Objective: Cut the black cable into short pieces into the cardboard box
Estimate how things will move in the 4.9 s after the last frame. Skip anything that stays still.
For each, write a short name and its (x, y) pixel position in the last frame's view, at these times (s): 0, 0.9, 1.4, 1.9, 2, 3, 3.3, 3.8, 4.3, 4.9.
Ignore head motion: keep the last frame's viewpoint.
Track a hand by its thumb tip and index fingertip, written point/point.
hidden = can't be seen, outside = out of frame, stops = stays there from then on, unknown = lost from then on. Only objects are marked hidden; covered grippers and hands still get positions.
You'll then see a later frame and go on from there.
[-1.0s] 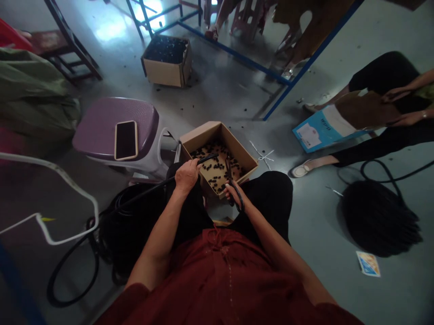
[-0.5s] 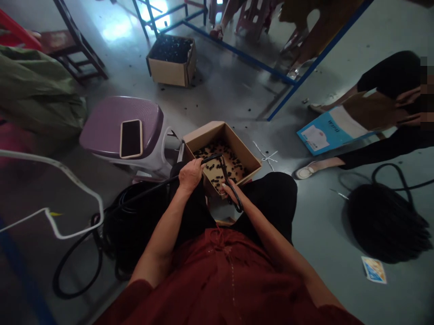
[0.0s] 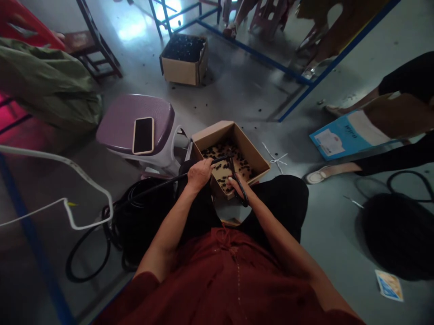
black cable: (216, 162) (216, 161) (216, 162) (217, 162) (217, 162) (230, 155) (235, 154) (236, 148) (233, 146) (231, 148)
large scissors: (235, 177) (235, 174) (235, 175) (236, 175) (237, 175) (247, 174) (249, 171) (248, 165) (245, 162) (242, 162)
left hand: (214, 166)/(212, 162) (216, 166)/(213, 161) (216, 166)/(213, 161) (216, 167)/(214, 162) (218, 167)/(215, 162) (229, 161)/(226, 156) (233, 159)/(231, 156) (232, 154)/(232, 148) stops

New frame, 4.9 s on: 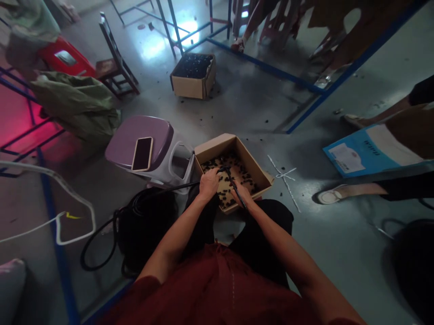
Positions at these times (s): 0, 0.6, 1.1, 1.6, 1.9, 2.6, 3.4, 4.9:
large scissors: (233, 184) (233, 185) (228, 184) (229, 182) (230, 183) (230, 183) (231, 183) (240, 165)
right hand: (233, 190)/(230, 185) (232, 192)/(229, 186) (226, 190)/(223, 184) (228, 187)/(225, 182) (229, 188)/(226, 183) (228, 188)/(226, 184) (229, 186)/(227, 182) (229, 173)/(232, 164)

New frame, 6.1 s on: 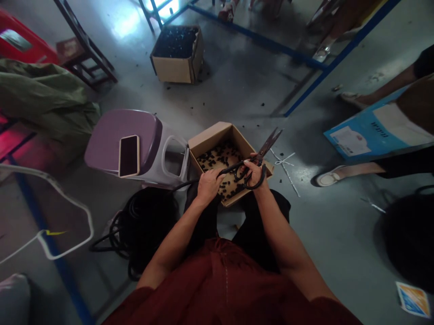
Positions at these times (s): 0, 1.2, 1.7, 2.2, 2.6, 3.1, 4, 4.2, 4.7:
black cable: (227, 170) (210, 155) (211, 155) (216, 158) (216, 159) (216, 160) stops
large scissors: (259, 160) (240, 167) (234, 173) stops
left hand: (225, 175)/(224, 170) (208, 159)/(210, 158) (211, 160)/(212, 153) (215, 163)/(217, 157) (215, 163)/(217, 158) (214, 165)/(217, 159) (216, 167)/(215, 163) stops
right hand: (245, 161)/(252, 155) (231, 171)/(234, 165) (227, 179)/(229, 170) (228, 180)/(231, 170) (228, 182)/(230, 172) (227, 181)/(230, 171) (232, 180)/(229, 176) stops

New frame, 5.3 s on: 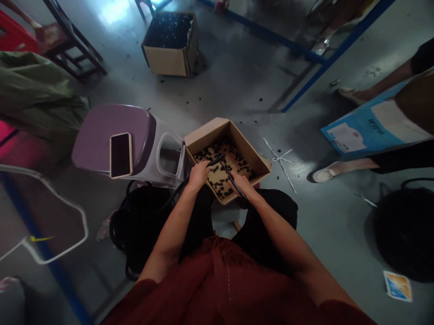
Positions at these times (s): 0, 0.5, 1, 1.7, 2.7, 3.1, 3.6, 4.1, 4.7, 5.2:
black cable: (212, 162) (212, 163) (211, 163) (207, 158) (220, 167) (222, 168) (223, 168) (225, 166) (210, 154) (211, 156)
large scissors: (230, 175) (230, 176) (230, 176) (240, 167) (243, 160) (248, 158) (251, 158) (243, 163) (234, 168) (232, 171)
left hand: (211, 167)/(212, 164) (211, 168)/(212, 164) (211, 167)/(212, 164) (208, 162)/(208, 156) (221, 170)/(223, 165) (223, 172)/(225, 167) (225, 173)/(225, 167) (223, 169)/(224, 166) (209, 159)/(210, 158) (211, 159)/(212, 159)
right hand: (230, 181)/(227, 177) (230, 182)/(227, 178) (228, 182)/(228, 178) (234, 170)/(233, 165) (231, 163)/(236, 158) (237, 160)/(242, 155) (240, 158)/(246, 156) unknown

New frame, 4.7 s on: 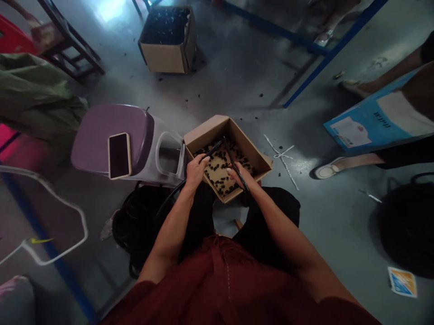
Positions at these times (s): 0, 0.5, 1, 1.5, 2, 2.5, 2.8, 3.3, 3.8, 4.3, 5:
black cable: (209, 153) (210, 155) (210, 157) (211, 159) (211, 161) (210, 161) (210, 161) (211, 160) (211, 159) (221, 166) (220, 198)
large scissors: (234, 167) (231, 170) (230, 169) (231, 170) (233, 172) (231, 175) (231, 176) (234, 170) (237, 163) (240, 160) (245, 180)
left hand: (207, 158)/(209, 157) (209, 159)/(211, 158) (210, 160)/(212, 160) (211, 162)/(213, 163) (211, 163)/(213, 163) (211, 162)/(212, 159) (210, 163)/(212, 159) (210, 163)/(212, 159) (211, 163)/(213, 156) (221, 169)/(223, 164) (217, 209)/(219, 197)
right hand: (227, 170)/(229, 167) (224, 176)/(225, 170) (224, 178)/(224, 170) (224, 178)/(225, 172) (230, 178)/(229, 174) (230, 181)/(228, 176) (230, 181)/(228, 177) (232, 174)/(230, 172) (230, 167)/(231, 166) (229, 165)/(233, 158) (234, 191)/(235, 179)

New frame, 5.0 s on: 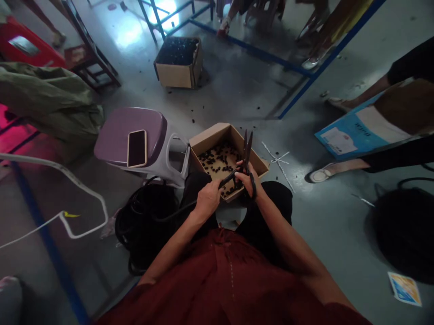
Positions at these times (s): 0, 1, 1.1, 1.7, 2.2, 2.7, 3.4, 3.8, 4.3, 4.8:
black cable: (224, 181) (206, 194) (211, 193) (202, 182) (200, 184) (200, 180) (200, 178) (206, 177) (207, 183) (237, 194)
large scissors: (245, 165) (237, 213) (240, 212) (234, 183) (232, 186) (228, 199) (226, 202) (234, 203) (236, 208) (247, 203)
open cardboard box with a few cable pieces: (227, 162) (227, 162) (227, 162) (231, 158) (231, 157) (237, 167) (237, 171) (241, 176) (242, 185) (239, 193)
left hand: (222, 190)/(224, 181) (206, 205)/(208, 192) (210, 204)/(211, 190) (204, 186)/(204, 181) (203, 186)/(203, 182) (201, 186)/(201, 181) (202, 185)/(202, 179) (209, 185)/(208, 179) (209, 190)/(209, 183) (237, 202)/(241, 193)
right hand: (236, 174)/(238, 165) (229, 221)/(230, 209) (232, 220)/(233, 208) (235, 189)/(237, 183) (236, 193)/(236, 187) (229, 203)/(231, 200) (226, 207)/(227, 204) (230, 205)/(229, 202) (239, 214)/(239, 210) (240, 205)/(241, 203)

